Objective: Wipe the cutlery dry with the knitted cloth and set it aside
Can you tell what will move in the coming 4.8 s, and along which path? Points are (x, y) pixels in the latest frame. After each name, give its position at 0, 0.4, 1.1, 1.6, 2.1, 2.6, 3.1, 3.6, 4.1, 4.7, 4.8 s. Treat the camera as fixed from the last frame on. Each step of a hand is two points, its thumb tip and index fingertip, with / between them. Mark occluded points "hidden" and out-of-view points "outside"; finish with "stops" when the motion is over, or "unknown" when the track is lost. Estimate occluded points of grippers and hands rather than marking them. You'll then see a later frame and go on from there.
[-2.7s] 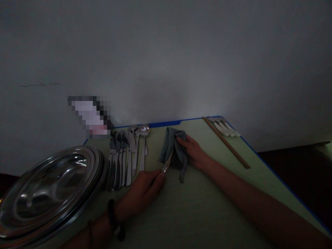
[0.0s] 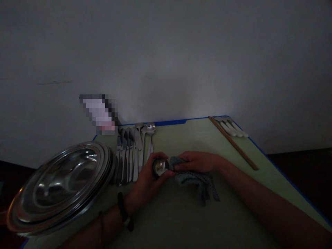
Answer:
grey-blue knitted cloth: (193, 180) (207, 174) (195, 177) (203, 171) (197, 171) (196, 165) (178, 141) (177, 150) stops
round-bowled steel spoon: (169, 165) (169, 162) (169, 161) (169, 159) (158, 158) (146, 153) (160, 173) (166, 166) (174, 162) (169, 152) (170, 154)
left hand: (170, 169)/(165, 159) (159, 155)/(155, 152) (165, 159)/(159, 152) (163, 159)/(156, 150) (165, 158)/(169, 158) (147, 150)/(156, 154) (166, 160)/(165, 177) (173, 163)/(171, 175) (177, 166)/(177, 174) (170, 159)/(171, 168) (171, 160)/(173, 168)
right hand: (175, 170)/(179, 176) (190, 168)/(190, 175) (176, 169)/(184, 173) (185, 163)/(191, 169) (179, 162)/(184, 168) (183, 156)/(181, 160) (191, 129)/(182, 127) (186, 133)/(176, 133) (182, 137)/(180, 139) (189, 135)/(182, 135) (187, 135)/(182, 135)

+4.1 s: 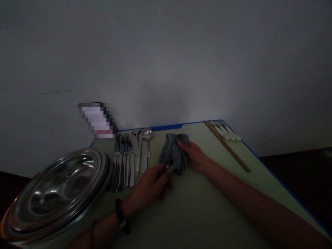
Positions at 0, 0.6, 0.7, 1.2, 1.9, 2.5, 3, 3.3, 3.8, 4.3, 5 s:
round-bowled steel spoon: (170, 167) (165, 157) (166, 159) (169, 161) (167, 161) (169, 164) (173, 164) (172, 168) (171, 163) (165, 155) (165, 155)
left hand: (173, 171)/(173, 178) (165, 163)/(167, 173) (166, 164)/(169, 172) (169, 168)/(172, 179) (168, 166)/(170, 176) (169, 170)/(170, 181) (171, 176)/(169, 186) (171, 176)/(170, 183) (167, 171)/(167, 184) (154, 160)/(163, 172) (163, 166)/(164, 167)
right hand: (177, 142)/(176, 143) (185, 139)/(178, 139) (183, 140)/(178, 140) (176, 144)/(175, 133) (185, 134)/(176, 138) (172, 149)/(176, 138) (181, 137)/(180, 144) (174, 144)/(176, 142) (182, 136)/(179, 143) (183, 138)/(178, 139) (183, 139)/(176, 137)

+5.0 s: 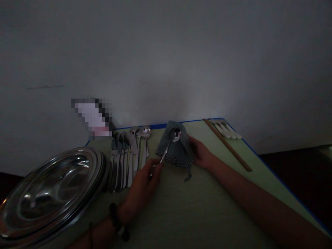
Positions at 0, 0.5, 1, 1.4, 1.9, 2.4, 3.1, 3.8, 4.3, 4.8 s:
grey-blue knitted cloth: (174, 146) (173, 149) (169, 151) (168, 153) (175, 142) (175, 148) (177, 150) (177, 146) (174, 148) (173, 148)
round-bowled steel spoon: (164, 154) (166, 166) (167, 158) (167, 157) (165, 166) (165, 162) (165, 161) (168, 164) (164, 169) (170, 166)
left hand: (161, 166)/(163, 167) (166, 173)/(167, 172) (162, 173)/(167, 173) (163, 167)/(167, 169) (163, 170)/(166, 174) (162, 167)/(165, 172) (161, 166)/(165, 171) (166, 169)/(169, 175) (166, 173)/(170, 174) (168, 178)/(165, 192)
right hand: (182, 138)/(175, 136) (176, 145)/(173, 142) (170, 148)/(167, 147) (171, 150)/(167, 147) (178, 138)/(176, 137) (177, 149)/(174, 143) (180, 147)/(177, 143) (182, 136)/(180, 145) (177, 140)/(175, 142) (176, 140)/(172, 143)

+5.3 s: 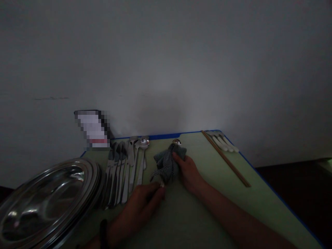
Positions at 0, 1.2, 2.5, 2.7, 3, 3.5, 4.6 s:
grey-blue knitted cloth: (168, 163) (168, 181) (167, 176) (167, 176) (167, 176) (167, 176) (167, 172)
round-bowled steel spoon: (168, 168) (161, 167) (208, 145) (207, 145) (207, 143) (211, 146) (211, 146)
left hand: (165, 190)/(161, 206) (156, 180)/(158, 195) (167, 190)/(167, 200) (168, 191)/(167, 201) (168, 190)/(167, 199) (168, 192)/(168, 198) (142, 180)/(147, 168)
right hand: (173, 153)/(169, 155) (167, 168)/(164, 154) (211, 146)/(209, 146) (212, 145)/(209, 146) (211, 143)/(209, 141) (190, 149)/(188, 149) (175, 166)/(170, 156)

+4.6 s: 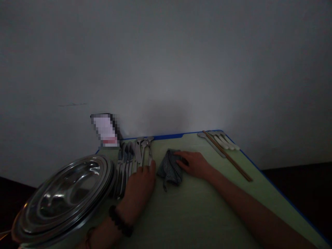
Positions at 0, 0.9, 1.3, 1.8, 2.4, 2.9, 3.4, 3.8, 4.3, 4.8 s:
grey-blue knitted cloth: (171, 167) (171, 166) (172, 165) (181, 154) (180, 160) (187, 148) (187, 151) (187, 155) (187, 152) (192, 151)
round-bowled steel spoon: (150, 154) (155, 153) (159, 153) (163, 156) (164, 152) (169, 154) (173, 163) (175, 167) (175, 165) (173, 164)
left hand: (149, 174)/(153, 164) (148, 173)/(154, 170) (147, 165)/(155, 161) (158, 166)/(162, 167) (158, 167)/(161, 168) (160, 171)/(164, 171) (165, 174)/(166, 170) (169, 177)/(173, 179) (168, 176)/(172, 177) (167, 174)/(171, 170)
right hand: (178, 162)/(173, 154) (179, 161)/(174, 153) (179, 164)/(177, 155) (189, 155)/(185, 151) (190, 149)/(188, 149) (196, 145)/(195, 143) unknown

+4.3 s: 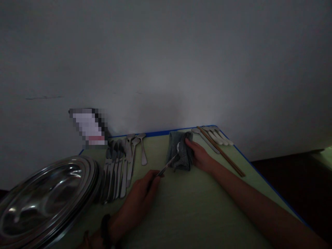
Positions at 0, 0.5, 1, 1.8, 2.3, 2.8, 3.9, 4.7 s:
grey-blue knitted cloth: (180, 151) (185, 149) (183, 151) (179, 161) (181, 153) (180, 153) (178, 160) (171, 161)
round-bowled steel spoon: (167, 165) (165, 165) (163, 156) (165, 175) (166, 166) (167, 172) (165, 176) (164, 177)
left hand: (160, 177)/(164, 178) (158, 176)/(163, 170) (153, 173)/(159, 160) (163, 191)/(170, 195) (159, 184)/(164, 173) (164, 185)/(164, 192) (162, 184)/(161, 199) (163, 183)/(162, 199)
right hand: (185, 139)/(181, 142) (192, 137)/(183, 139) (186, 141)/(181, 141) (177, 152)/(174, 151) (183, 142)/(180, 144) (183, 142)/(181, 144) (177, 148)/(176, 148) (176, 151)/(173, 146)

